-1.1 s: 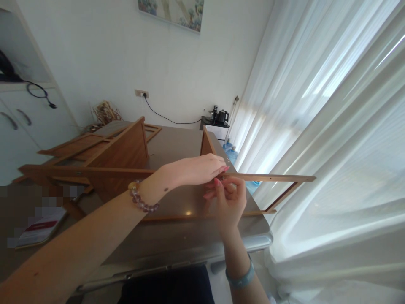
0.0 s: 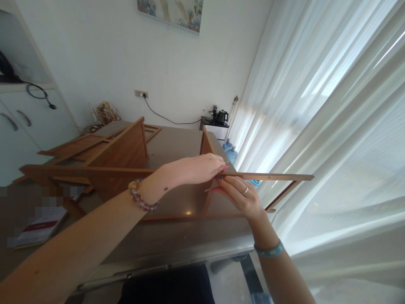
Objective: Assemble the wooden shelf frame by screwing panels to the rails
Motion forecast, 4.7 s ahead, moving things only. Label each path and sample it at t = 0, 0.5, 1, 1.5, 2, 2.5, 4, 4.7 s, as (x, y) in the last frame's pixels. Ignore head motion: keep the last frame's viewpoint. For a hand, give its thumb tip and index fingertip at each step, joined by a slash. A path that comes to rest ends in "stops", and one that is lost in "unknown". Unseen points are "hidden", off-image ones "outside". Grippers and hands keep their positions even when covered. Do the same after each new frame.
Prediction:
metal hex key: (212, 187) (230, 167) (231, 181) (221, 184) (219, 186) (219, 185) (221, 182) (224, 184)
right hand: (218, 190)/(215, 184) (226, 177)/(231, 166) (223, 179)/(233, 193) (226, 178)/(224, 184) (219, 188)/(217, 186) (221, 192)/(217, 184) (220, 178)/(209, 195) (217, 182)/(222, 186)

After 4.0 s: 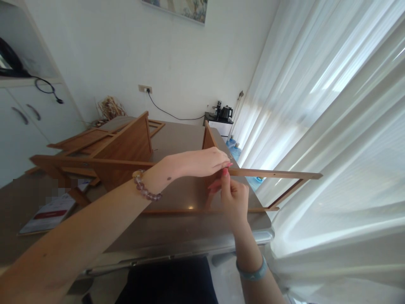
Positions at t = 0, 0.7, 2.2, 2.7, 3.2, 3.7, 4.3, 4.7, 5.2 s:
metal hex key: (225, 177) (228, 179) (231, 175) (224, 179) (216, 182) (214, 182) (215, 173) (229, 164) (232, 168)
right hand: (223, 173)/(212, 189) (221, 177)/(226, 182) (223, 177)/(237, 172) (222, 182)/(221, 196) (228, 184)/(229, 188) (225, 184)/(222, 186) (223, 178)/(221, 183) (226, 171)/(228, 182) (236, 157)/(242, 173)

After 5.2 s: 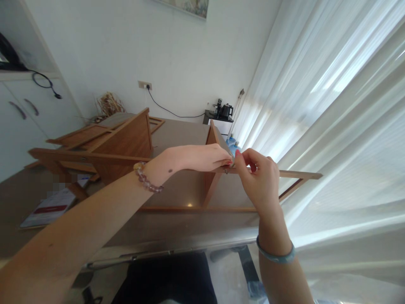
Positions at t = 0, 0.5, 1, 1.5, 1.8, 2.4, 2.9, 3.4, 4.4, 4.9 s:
metal hex key: (233, 165) (223, 177) (222, 179) (216, 176) (213, 172) (218, 167) (220, 165) (224, 165) (228, 166) (248, 177)
left hand: (231, 163)/(221, 171) (232, 161)/(218, 170) (232, 162)/(218, 170) (230, 164)/(216, 170) (221, 168)/(215, 170) (216, 167)/(217, 172) (219, 166)/(218, 171) (224, 164)/(220, 172) (228, 162)/(218, 169) (233, 162)/(223, 172)
right hand: (237, 154)/(243, 170) (225, 183)/(221, 194) (231, 190)/(220, 186) (215, 181)/(216, 184) (212, 173)/(215, 176) (217, 168)/(218, 168) (216, 163)/(231, 172) (224, 161)/(229, 173) (228, 164)/(237, 179) (256, 165)/(249, 180)

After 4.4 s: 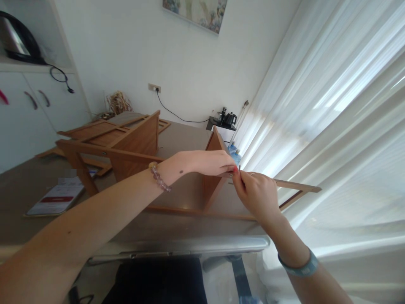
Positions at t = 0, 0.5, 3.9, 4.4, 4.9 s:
metal hex key: (234, 172) (252, 185) hidden hidden hidden
silver screw: hidden hidden (60, 89) (187, 268) (191, 232)
left hand: (234, 168)/(224, 175) (239, 169)/(228, 177) (57, 87)/(70, 95) (182, 261)/(186, 268) (191, 233)/(188, 250)
right hand: (234, 171)/(241, 185) (260, 174)/(252, 188) unknown

